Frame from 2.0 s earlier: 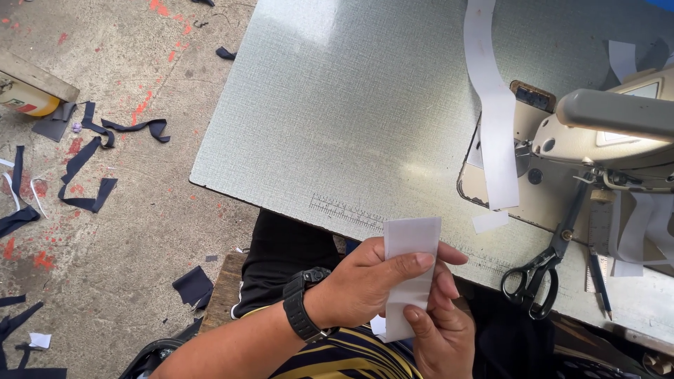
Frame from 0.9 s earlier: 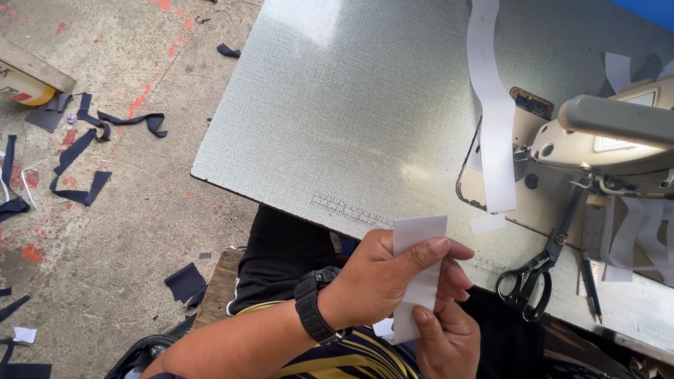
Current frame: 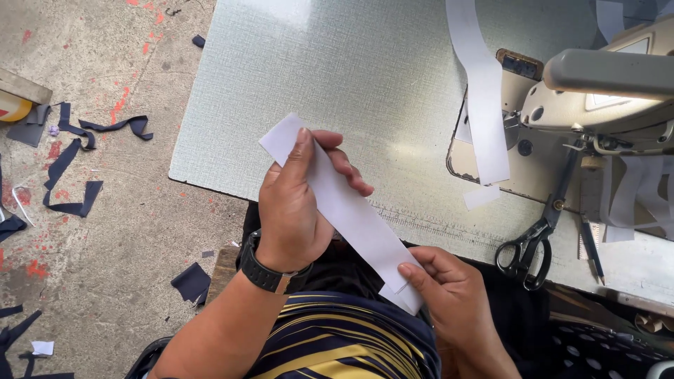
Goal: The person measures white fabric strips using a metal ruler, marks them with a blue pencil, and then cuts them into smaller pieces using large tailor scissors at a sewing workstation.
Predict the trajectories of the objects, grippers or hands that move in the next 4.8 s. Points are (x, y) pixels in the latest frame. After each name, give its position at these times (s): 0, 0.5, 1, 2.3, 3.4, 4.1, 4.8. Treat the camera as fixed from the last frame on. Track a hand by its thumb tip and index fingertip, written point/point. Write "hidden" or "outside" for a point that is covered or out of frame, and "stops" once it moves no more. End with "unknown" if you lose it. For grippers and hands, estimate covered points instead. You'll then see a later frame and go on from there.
large black tailor scissors: (544, 222) (544, 222) (544, 222) (551, 217) (427, 321) (416, 308) (417, 312)
short white fabric strip with pencil mark: (342, 208) (327, 208) (347, 263) (346, 261) (343, 264) (339, 274) (334, 280)
plain creased white fabric strip: (353, 221) (337, 217) (307, 225) (385, 211) (377, 224) (382, 235) (379, 238)
left hand: (305, 131)/(339, 140) (268, 137)/(301, 141) (294, 195)/(282, 142) (371, 242)/(370, 265) (367, 247)/(364, 273) (368, 259)/(363, 285) (369, 262)/(364, 291)
right hand: (402, 268)/(397, 259) (404, 256)/(394, 256) (403, 275)/(403, 281) (503, 246)/(533, 224) outside/(431, 327) outside/(425, 318) outside/(431, 322)

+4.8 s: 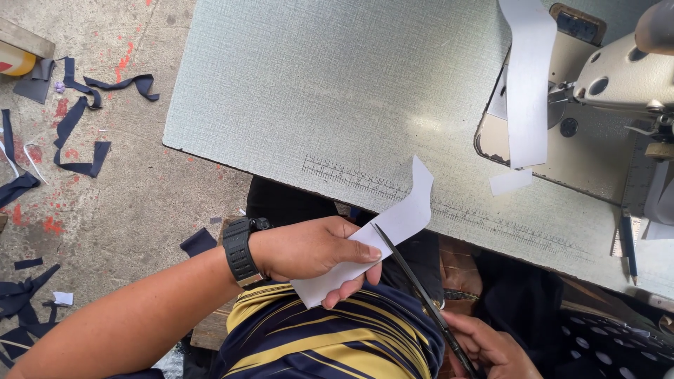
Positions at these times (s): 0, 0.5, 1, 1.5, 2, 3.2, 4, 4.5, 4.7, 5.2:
large black tailor scissors: (427, 303) (430, 305) (432, 306) (431, 307) (439, 300) (573, 233) stops
short white fabric strip with pencil mark: (339, 270) (337, 272) (339, 272) (337, 276) (345, 274) (421, 215) (379, 175) (472, 238) (485, 263) (486, 266)
plain creased white fabric strip: (392, 226) (393, 229) (394, 229) (392, 233) (345, 275) (455, 226) (426, 200) (452, 150) (535, 129) (535, 129)
long white fabric strip: (531, 47) (531, 47) (531, 47) (531, 47) (531, 47) (531, 47) (531, 47) (531, 47) (535, 30) outside
left hand: (379, 252)/(371, 283) (382, 255)/(372, 286) (383, 255)/(371, 286) (385, 261)/(373, 292) (388, 260)/(379, 289) (437, 138)/(456, 147) (408, 111)/(403, 107) (424, 43)/outside (490, 54)/(531, 25) outside
right hand: outside/(439, 312) (480, 365)/(443, 314) (484, 364)/(445, 314) (480, 368)/(446, 318) (455, 373)/(450, 308) (437, 269)/(433, 256) (388, 192)/(403, 179) (492, 223)/(491, 217) (502, 253)/(501, 249) (495, 283)/(493, 281)

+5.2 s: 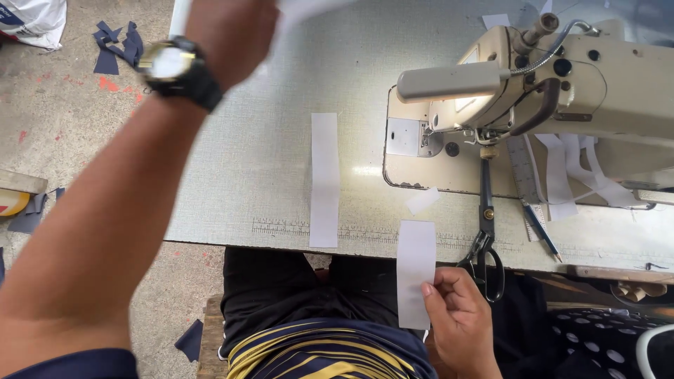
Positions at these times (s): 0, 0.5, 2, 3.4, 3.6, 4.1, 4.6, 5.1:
large black tailor scissors: (485, 230) (485, 230) (485, 230) (485, 230) (485, 230) (485, 230) (482, 229) (430, 319)
short white fabric strip with pencil mark: (416, 275) (305, 209) (359, 297) (347, 263) (349, 262) (308, 262) (273, 299) (277, 292)
long white fabric strip: (300, 11) (16, 338) (317, 341) (323, 320) (322, 319) (307, 268) (269, 303) (274, 296)
left hand: (284, 61)/(297, 57) outside/(99, 364) (347, 241)/(377, 231) (327, 187)/(353, 188) (329, 184)/(356, 186) (333, 214)/(345, 234) (318, 250)/(321, 271) (329, 248)/(328, 269)
right hand: (426, 287)/(425, 286) (324, 235)/(327, 229) (366, 306)/(362, 304) (356, 306)/(356, 315) (356, 306)/(355, 309) (337, 326)/(339, 314) (468, 278)/(489, 249) outside/(426, 329)

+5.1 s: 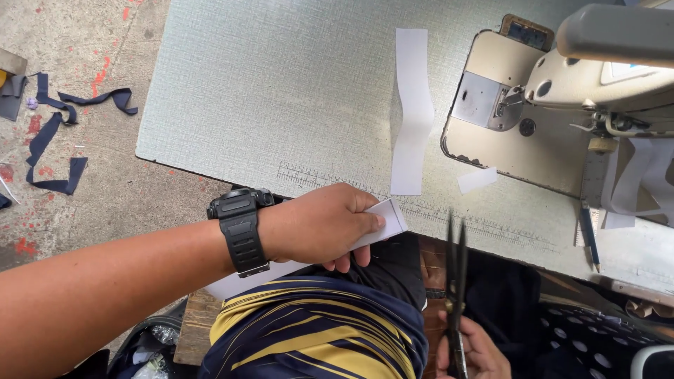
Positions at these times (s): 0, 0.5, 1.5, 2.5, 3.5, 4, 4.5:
large black tailor scissors: (455, 307) (427, 302) (427, 302) (420, 306) (416, 303) (504, 273) (554, 211)
short white fabric strip with pencil mark: (311, 258) (315, 261) (313, 267) (300, 288) (305, 295) (337, 246) (390, 239)
long white fabric strip: (305, 261) (310, 265) (307, 270) (295, 290) (300, 297) (332, 252) (390, 248)
left hand: (381, 220)/(374, 244) (384, 230)/(371, 257) (384, 234)/(376, 261) (383, 259)/(374, 278) (380, 261)/(369, 278) (378, 197)/(383, 229) (392, 163)/(423, 159)
right hand: (430, 362)/(442, 313) outside/(419, 312) (413, 378)/(422, 311) (408, 377)/(416, 310) (400, 374)/(412, 312) (470, 313)/(521, 262) (474, 265)/(479, 227)

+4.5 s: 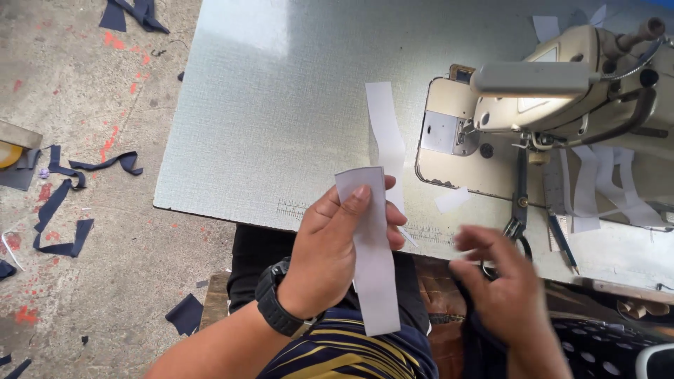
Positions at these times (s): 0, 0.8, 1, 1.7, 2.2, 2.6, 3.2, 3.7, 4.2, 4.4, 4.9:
large black tailor scissors: (519, 216) (519, 216) (519, 216) (519, 216) (519, 216) (519, 216) (519, 216) (528, 260) (414, 321) (407, 316) (407, 319)
short white fabric strip with pencil mark: (372, 251) (378, 253) (349, 226) (315, 344) (292, 360) (324, 339) (315, 289) (309, 285) (310, 285) (309, 288) (305, 292)
long white fabric strip: (373, 258) (357, 302) (346, 281) (390, 279) (418, 276) (397, 311) (405, 221) (404, 210) (401, 214) (405, 216) (406, 218)
left hand: (364, 188)/(391, 184) (369, 189)/(398, 188) (319, 156)/(347, 146) (94, 263)/(247, 230) (365, 336)/(351, 342) (368, 323)/(367, 345) (360, 267)/(359, 289) (361, 256)/(359, 279) (358, 258)/(356, 282) (359, 261)/(360, 285) (357, 264)/(368, 284)
right hand: (454, 272)/(455, 240) (385, 289)/(385, 292) (381, 290)/(378, 299) (393, 318)/(391, 325) (383, 337)/(395, 340) (422, 309)/(430, 306) (518, 234)/(527, 226) (515, 295)/(509, 270) outside/(413, 348) outside/(406, 342) outside/(406, 343)

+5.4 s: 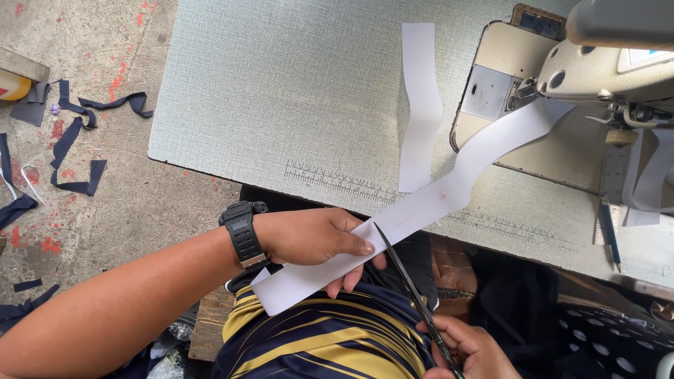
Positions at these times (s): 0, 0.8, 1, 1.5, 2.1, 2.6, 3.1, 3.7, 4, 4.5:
large black tailor scissors: (419, 303) (419, 303) (419, 303) (417, 301) (415, 301) (413, 304) (496, 281) (564, 227) (576, 214) (576, 214)
short white fabric strip with pencil mark: (311, 273) (313, 274) (313, 274) (318, 279) (320, 285) (317, 286) (336, 270) (370, 273) (375, 278) (379, 282)
long white fabric strip: (434, 199) (435, 200) (435, 200) (435, 207) (435, 213) (428, 211) (489, 168) stops
left hand: (372, 246)/(379, 269) (375, 248)/(381, 270) (374, 248)/(381, 270) (376, 255)/(381, 279) (378, 268)/(381, 292) (374, 270)/(377, 293) (381, 239)/(393, 260) (389, 231)/(411, 240) (393, 241)/(417, 249) (397, 234)/(424, 236)
right hand: (422, 376)/(416, 323) (425, 376)/(415, 327) (425, 377)/(415, 327) (420, 377)/(413, 325) (416, 376)/(413, 327) (415, 376)/(411, 325) (460, 331)/(473, 298) (506, 247)/(568, 212) (482, 260)/(507, 229) (377, 304)/(367, 306)

